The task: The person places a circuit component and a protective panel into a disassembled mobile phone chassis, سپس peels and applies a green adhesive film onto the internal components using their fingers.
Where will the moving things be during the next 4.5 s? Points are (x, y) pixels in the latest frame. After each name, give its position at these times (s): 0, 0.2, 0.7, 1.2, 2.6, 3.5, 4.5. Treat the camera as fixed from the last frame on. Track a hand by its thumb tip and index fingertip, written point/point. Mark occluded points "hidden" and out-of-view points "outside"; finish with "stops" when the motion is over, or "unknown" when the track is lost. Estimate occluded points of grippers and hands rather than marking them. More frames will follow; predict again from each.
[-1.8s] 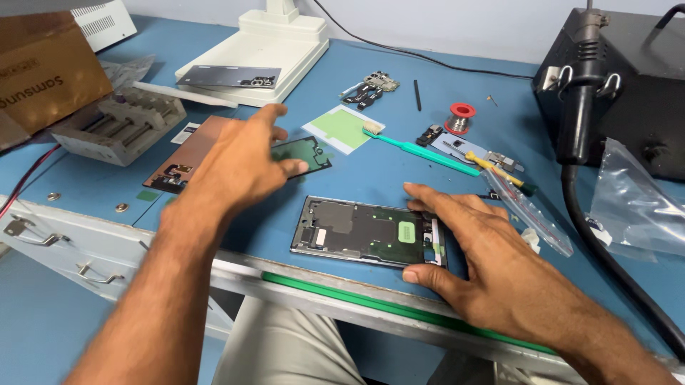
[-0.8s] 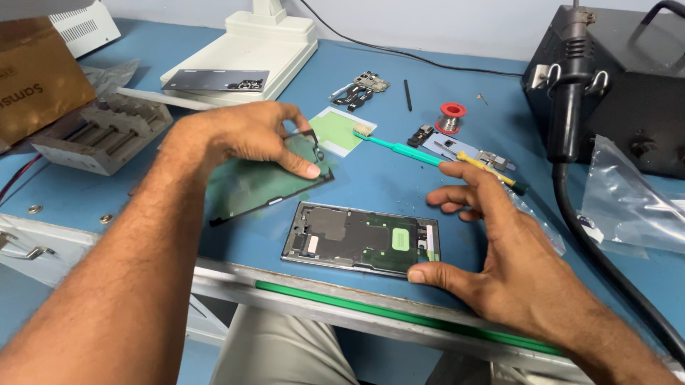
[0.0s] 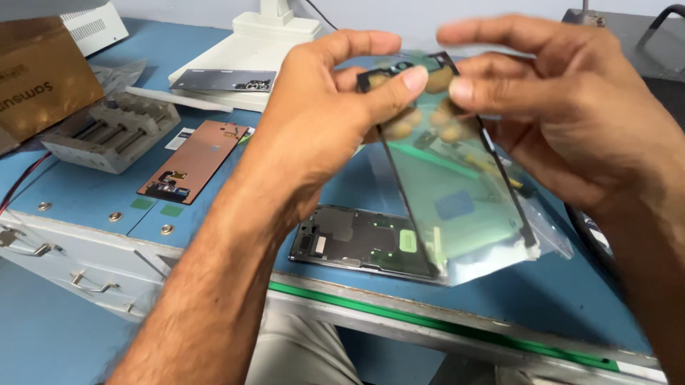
green adhesive film with black border: (449, 171) (435, 173) (445, 193) (460, 205) (439, 224) (454, 278) (454, 196)
phone chassis: (369, 243) (369, 243) (369, 243) (369, 243) (369, 243) (366, 233) (421, 213)
left hand: (420, 87)/(397, 49) (408, 109)/(398, 52) (395, 78)/(415, 31) (403, 101)/(342, 61) (403, 154)/(407, 172) (303, 200)/(284, 231) (361, 109)/(410, 138)
right hand: (466, 84)/(452, 36) (475, 104)/(468, 54) (487, 124)/(445, 137) (482, 169)/(505, 96) (482, 155)/(458, 188) (448, 228)/(448, 208) (470, 140)/(461, 137)

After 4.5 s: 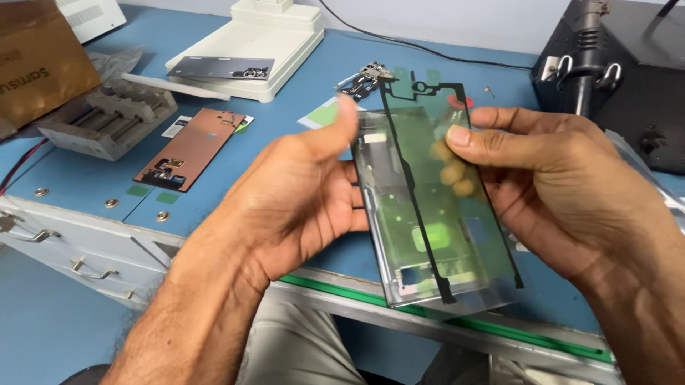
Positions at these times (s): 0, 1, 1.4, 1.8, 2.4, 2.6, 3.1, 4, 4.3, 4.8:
green adhesive film with black border: (449, 187) (426, 198) (426, 199) (426, 198) (427, 200) (428, 201) (431, 203) (433, 203) stops
left hand: (353, 97)/(404, 128) (391, 121)/(420, 130) (386, 117)/(408, 134) (384, 119)/(414, 132) (385, 119)/(417, 130) (387, 119)/(417, 129) (386, 121)/(406, 132) (385, 118)/(404, 128) (388, 122)/(406, 135) (388, 123)/(411, 134)
right hand: (466, 129)/(457, 127) (452, 136)/(462, 128) (449, 137)/(458, 127) (447, 133)/(456, 128) (447, 133)/(454, 132) (447, 133)/(455, 132) (446, 135)/(455, 134) (449, 133)/(463, 130) stops

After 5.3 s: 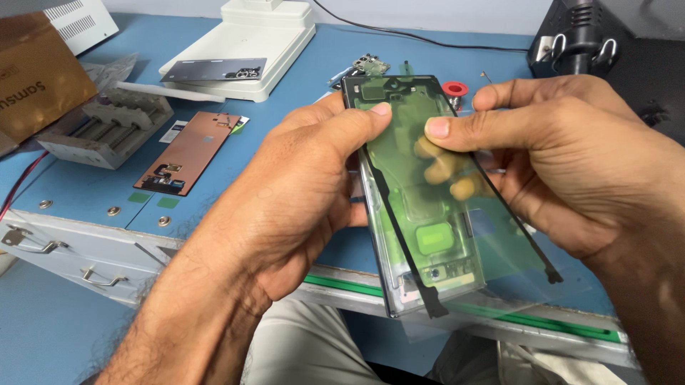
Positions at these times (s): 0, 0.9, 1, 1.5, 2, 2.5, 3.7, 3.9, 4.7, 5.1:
left hand: (382, 109)/(404, 122) (384, 113)/(405, 125) (386, 112)/(401, 128) (382, 111)/(394, 137) (385, 112)/(400, 130) (385, 114)/(400, 132) (381, 108)/(399, 126) (380, 109)/(396, 129) (384, 106)/(400, 130) (386, 105)/(402, 129)
right hand: (451, 119)/(464, 112) (451, 121)/(470, 127) (451, 123)/(470, 126) (452, 121)/(471, 129) (453, 122)/(478, 128) (450, 126)/(471, 124) (452, 123)/(475, 119) (452, 123)/(475, 118) (454, 122)/(477, 115) (457, 121)/(479, 114)

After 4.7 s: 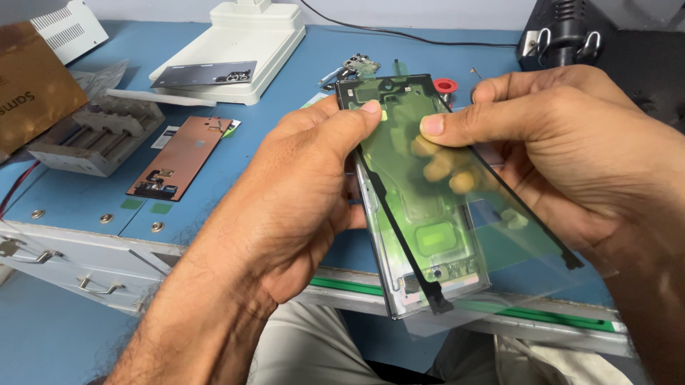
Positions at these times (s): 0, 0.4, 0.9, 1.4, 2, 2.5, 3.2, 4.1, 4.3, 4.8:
left hand: (373, 107)/(391, 130) (375, 106)/(393, 129) (376, 101)/(402, 116) (374, 102)/(403, 115) (374, 103)/(392, 127) (375, 104)/(389, 130) (373, 96)/(386, 126) (362, 104)/(390, 131) (376, 90)/(398, 123) (377, 104)/(389, 131)
right hand: (445, 120)/(467, 112) (447, 119)/(469, 111) (444, 118)/(466, 121) (444, 116)/(467, 121) (442, 117)/(465, 127) (444, 119)/(464, 117) (448, 118)/(465, 109) (449, 117)/(469, 104) stops

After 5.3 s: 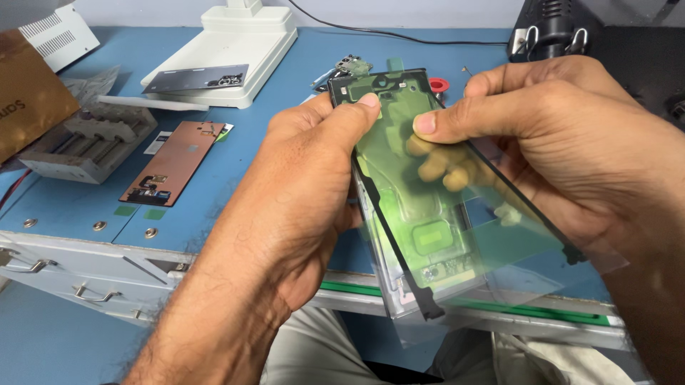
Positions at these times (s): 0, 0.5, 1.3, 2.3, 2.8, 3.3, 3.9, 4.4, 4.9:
green adhesive film with black border: (438, 189) (439, 189) (439, 198) (438, 212) (442, 218) (446, 218) (448, 225) (449, 225) (438, 218)
phone chassis: (408, 191) (408, 190) (426, 201) (434, 214) (438, 219) (445, 218) (444, 225) (447, 225) (435, 218)
left hand: (367, 105)/(377, 137) (372, 99)/(394, 119) (372, 107)/(401, 136) (394, 116)/(407, 140) (405, 117)/(426, 135) (407, 121)/(412, 144) (409, 126)/(431, 142) (406, 133)/(426, 153) (383, 108)/(418, 154)
right hand: (440, 117)/(459, 109) (437, 117)/(458, 125) (447, 95)/(464, 140) (421, 101)/(414, 103) (426, 99)/(424, 98) (434, 107)/(428, 98) (438, 110)/(433, 115) (432, 105)/(428, 112) (449, 115)/(433, 130)

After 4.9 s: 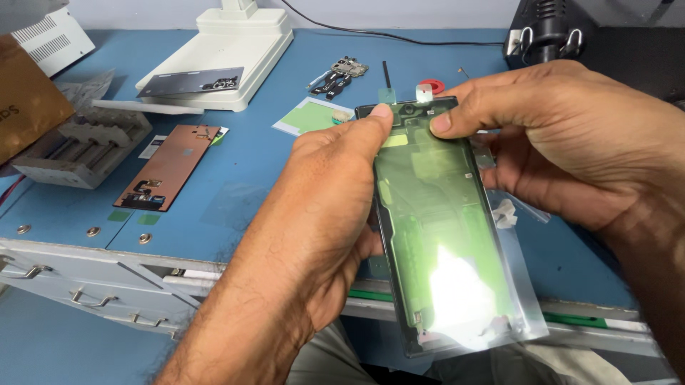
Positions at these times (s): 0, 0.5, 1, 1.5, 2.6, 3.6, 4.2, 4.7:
green adhesive film with black border: (435, 219) (430, 224) (435, 218) (442, 222) (423, 230) (379, 148) (434, 141) (443, 115)
phone chassis: (431, 219) (428, 224) (433, 218) (439, 222) (420, 230) (379, 148) (434, 141) (443, 115)
left hand: (378, 110)/(414, 156) (371, 117)/(412, 165) (374, 111)/(418, 149) (373, 111)/(416, 154) (365, 129)/(400, 156) (275, 132)/(315, 117) (350, 122)/(391, 150) (416, 164)/(425, 154)
right hand: (445, 116)/(428, 131) (446, 125)/(426, 119) (451, 115)/(425, 113) (470, 88)/(443, 97) (448, 109)/(427, 119) (443, 156)/(428, 154) (485, 91)/(479, 96) (483, 64)/(482, 66)

